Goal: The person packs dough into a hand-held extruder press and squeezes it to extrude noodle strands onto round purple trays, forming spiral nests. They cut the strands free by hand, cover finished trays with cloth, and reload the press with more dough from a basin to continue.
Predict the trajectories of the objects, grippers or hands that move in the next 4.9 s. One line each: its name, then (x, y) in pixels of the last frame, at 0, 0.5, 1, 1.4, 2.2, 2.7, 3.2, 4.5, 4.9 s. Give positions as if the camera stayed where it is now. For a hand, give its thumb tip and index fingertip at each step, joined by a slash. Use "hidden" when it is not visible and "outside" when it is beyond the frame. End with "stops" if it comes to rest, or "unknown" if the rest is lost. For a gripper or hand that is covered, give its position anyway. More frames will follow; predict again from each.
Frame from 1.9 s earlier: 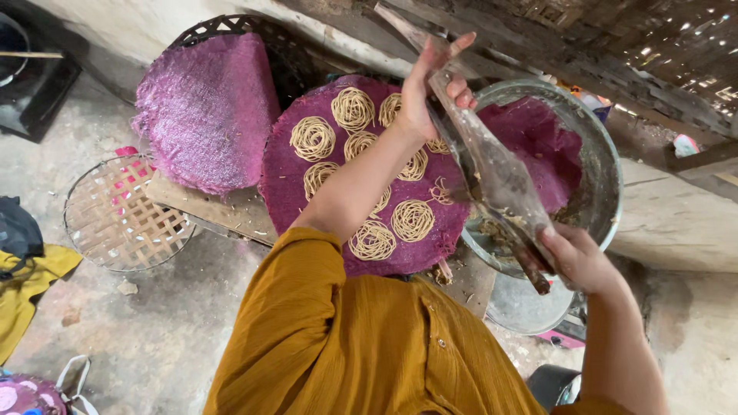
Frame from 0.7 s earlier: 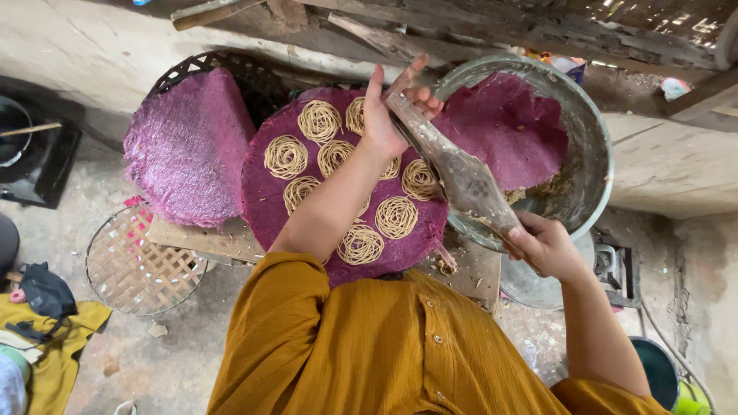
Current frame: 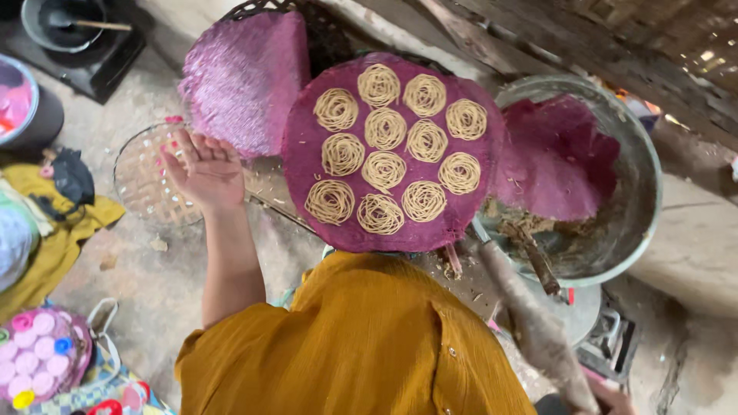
wooden noodle extruder press: (536, 329) (474, 262) (479, 269) hidden hidden hidden hidden hidden hidden
blue fluted plastic mold: hidden hidden (330, 152) (345, 155) (355, 143) (349, 190) (330, 186) stops
orange fluted plastic mold: hidden hidden hidden hidden hidden (309, 135) (370, 153) (452, 258) (452, 258)
red fluted plastic mold: hidden hidden hidden hidden hidden hidden hidden (481, 167) (537, 170)
red fluted plastic mold: hidden hidden hidden hidden hidden hidden hidden (416, 166) (415, 79)
left hand: (156, 151)/(176, 124) (258, 165)/(265, 161) (307, 152)/(308, 147) (359, 154)/(333, 152) (348, 115)/(373, 112) (295, 112)/(321, 112) (378, 153)/(386, 123) (434, 171)/(440, 167) (421, 61)/(432, 60)
right hand: (593, 401)/(566, 370) (494, 297)/(502, 276) (490, 288)/(503, 275) (468, 305)/(485, 298) (339, 179)/(351, 119) (337, 214)/(363, 165) (356, 190)/(382, 128) (472, 193)/(500, 157) (505, 171)/(564, 153)

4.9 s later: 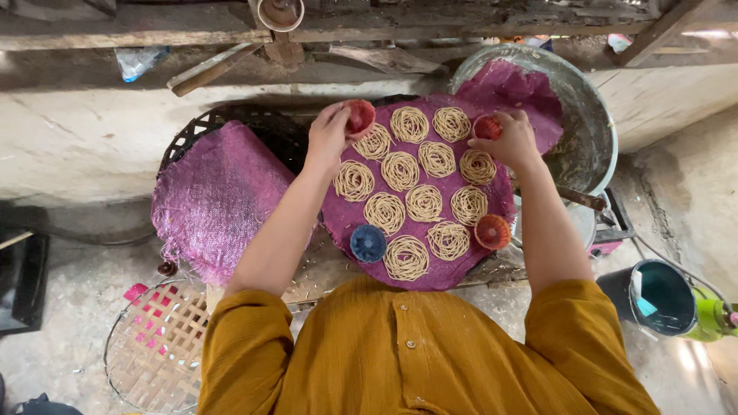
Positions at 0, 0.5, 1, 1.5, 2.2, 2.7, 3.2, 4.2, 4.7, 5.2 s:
stack of purple cloths and woven trays: (225, 196) (225, 196) (225, 196) (235, 197) (241, 195) (240, 196) (227, 199) (123, 98) (286, 58) (474, 61)
red fluted plastic mold: (357, 118) (378, 100) (369, 102) stops
left hand: (349, 101)/(355, 96) (373, 82)/(368, 80) (278, 101)/(260, 83) (197, 221)/(166, 233) (198, 213)/(203, 215) (195, 221)/(205, 219) (192, 227)/(202, 215) (57, 217)/(18, 195) (253, 157)/(242, 133) (398, 91)/(388, 87)
right hand: (462, 143)/(491, 104) (496, 165)/(531, 123) (544, 253)/(535, 249) (542, 238)/(536, 238) (540, 236)/(534, 234) (529, 233)/(522, 230) (546, 196)/(542, 190) (521, 231)/(518, 232) (541, 199)/(523, 193) (593, 60)/(557, 47)

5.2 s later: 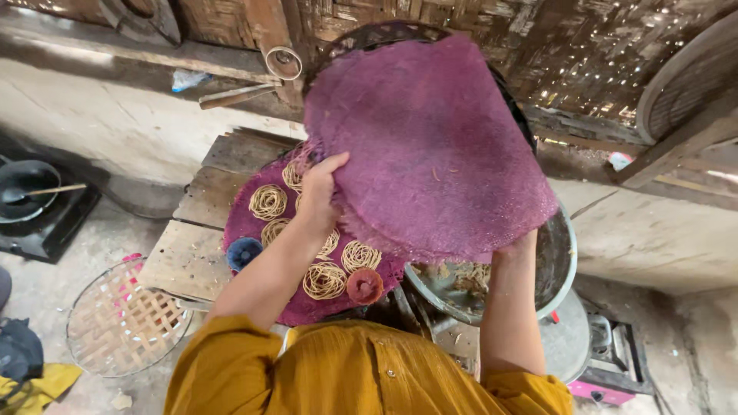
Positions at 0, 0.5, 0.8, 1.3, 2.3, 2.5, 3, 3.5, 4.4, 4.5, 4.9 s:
purple tray of noodle nests: (309, 240) (309, 240) (309, 240) (309, 240) (301, 220) (282, 217) (214, 196) (79, 165) (120, 138) (140, 128) (199, 117)
stack of purple cloths and woven trays: (427, 144) (482, 124) (480, 130) (494, 140) (474, 136) (467, 141) (437, 149) (428, 147) (433, 150) stops
blue fluted plastic mold: (243, 254) (243, 254) (243, 254) (243, 254) (220, 253) (199, 254) (105, 260) outside (23, 168) (49, 155) (109, 127)
orange fluted plastic mold: (364, 286) (364, 286) (364, 286) (364, 286) (363, 261) (348, 258) (292, 244) (174, 183) (159, 166) (176, 156) (224, 151)
red fluted plastic mold: (402, 200) (402, 200) (402, 200) (402, 200) (370, 170) (354, 163) (292, 126) (246, 110) (182, 88) (201, 82) (267, 82)
red fluted plastic mold: (320, 154) (320, 154) (320, 154) (320, 154) (278, 138) (259, 131) (174, 101) (145, 86) (105, 67) (127, 60) (202, 46)
left hand: (346, 152)/(351, 148) (282, 134)/(293, 128) (167, 243)/(163, 239) (265, 263)/(278, 253) (241, 273)/(258, 256) (221, 277)/(236, 259) (133, 294)/(158, 259) outside/(9, 225) (26, 178)/(55, 154) (49, 165)/(78, 143) (105, 133)/(136, 116)
right hand: (530, 168)/(505, 150) (546, 169)/(530, 150) (546, 185)/(527, 169) (550, 199)/(542, 185) (524, 186)/(524, 185) (510, 195)/(504, 183) (461, 188)/(444, 177) (455, 216)/(452, 198) (529, 298)/(530, 278) (535, 312)/(533, 289) (544, 339)/(544, 315)

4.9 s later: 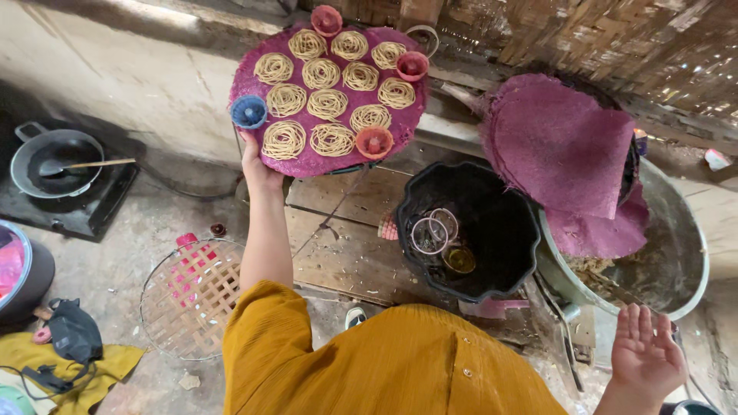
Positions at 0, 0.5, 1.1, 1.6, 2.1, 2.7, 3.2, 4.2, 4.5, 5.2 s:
purple tray of noodle nests: (329, 100) (331, 93) (320, 171) (331, 169) (332, 166) (325, 163) stops
blue fluted plastic mold: (248, 111) (250, 106) (258, 173) (277, 173) (278, 170) stops
orange fluted plastic mold: (374, 142) (368, 139) (352, 217) (358, 219) (354, 217) stops
red fluted plastic mold: (412, 66) (413, 60) (388, 161) (394, 167) (396, 166) (403, 160) stops
red fluted plastic mold: (326, 20) (329, 20) (330, 111) (341, 116) (347, 113) stops
black woven lattice tray: hidden hidden hidden hidden hidden hidden (628, 161) outside (641, 145) (453, 210)
left hand: (234, 116)/(260, 97) (236, 106)/(260, 90) (246, 171)/(265, 161) (266, 165)/(285, 163) (247, 166)/(264, 168) (293, 196)/(285, 186) (367, 211)/(359, 200) (342, 223)/(333, 214) (356, 216)/(351, 204) (361, 229)/(335, 205)
right hand: (672, 332)/(665, 308) (652, 318)/(643, 296) (632, 327)/(621, 304) (620, 326)/(610, 305) (616, 318)/(609, 302) (612, 225)/(620, 218) (611, 174)/(616, 183) outside outside (559, 204)/(559, 182)

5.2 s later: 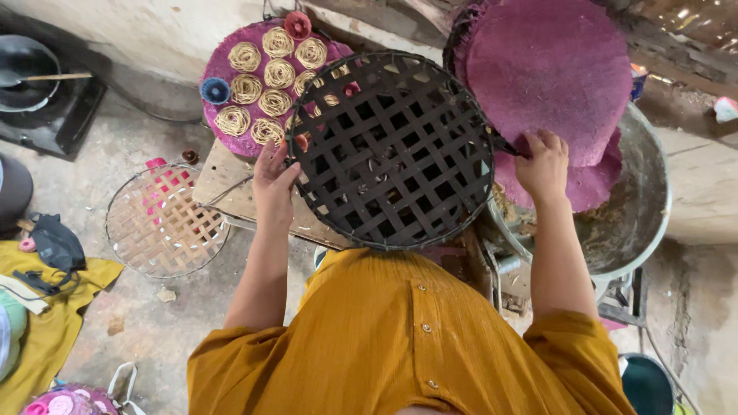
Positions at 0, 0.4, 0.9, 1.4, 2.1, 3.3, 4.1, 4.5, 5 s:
wooden noodle extruder press: hidden hidden hidden hidden hidden hidden (470, 268) (488, 292) (476, 200)
round purple cloth liner: (549, 78) (548, 70) (556, 67) (480, 55) (385, 144) (412, 145) (386, 150) stops
left hand: (297, 166)/(273, 137) (329, 178)/(315, 148) (326, 184)/(307, 147) (297, 148)/(298, 124) (294, 161)/(285, 138) (383, 218)/(349, 157) (374, 210)/(358, 167) (375, 205)/(363, 164) (405, 28)/(462, 61)
right hand: (521, 150)/(525, 124) (505, 129)/(516, 114) (550, 88)/(555, 84) (459, 121)/(461, 123) (414, 230)/(418, 205) (432, 194)/(436, 164) (466, 300)/(494, 287) (493, 342)/(522, 319) (525, 249)/(479, 242)

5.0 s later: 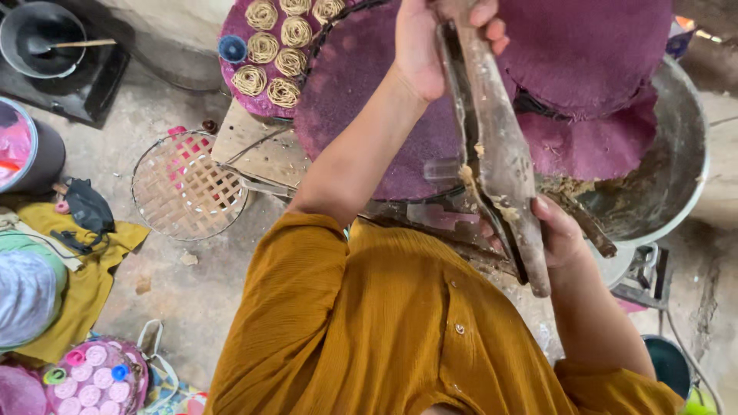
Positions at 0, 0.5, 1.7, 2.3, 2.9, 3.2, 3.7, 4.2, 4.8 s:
wooden noodle extruder press: (494, 150) (476, 126) (462, 149) (483, 169) (491, 163) (515, 141) (573, 101) (593, 173) (572, 146)
wooden press plunger: hidden hidden hidden hidden hidden hidden hidden (678, 173) outside
left hand: outside outside outside (470, 103)/(495, 121) (442, 155)/(436, 145) (436, 147)/(447, 115) (536, 94)/(539, 90) (553, 165)/(561, 158) (579, 167)/(608, 137)
right hand: (543, 203)/(494, 199) (535, 170)/(511, 200) (519, 209)/(509, 214) (530, 229)/(519, 230) (531, 218)/(519, 213) (551, 208)/(535, 207) (611, 83)/(609, 54) (640, 159)/(667, 135) outside

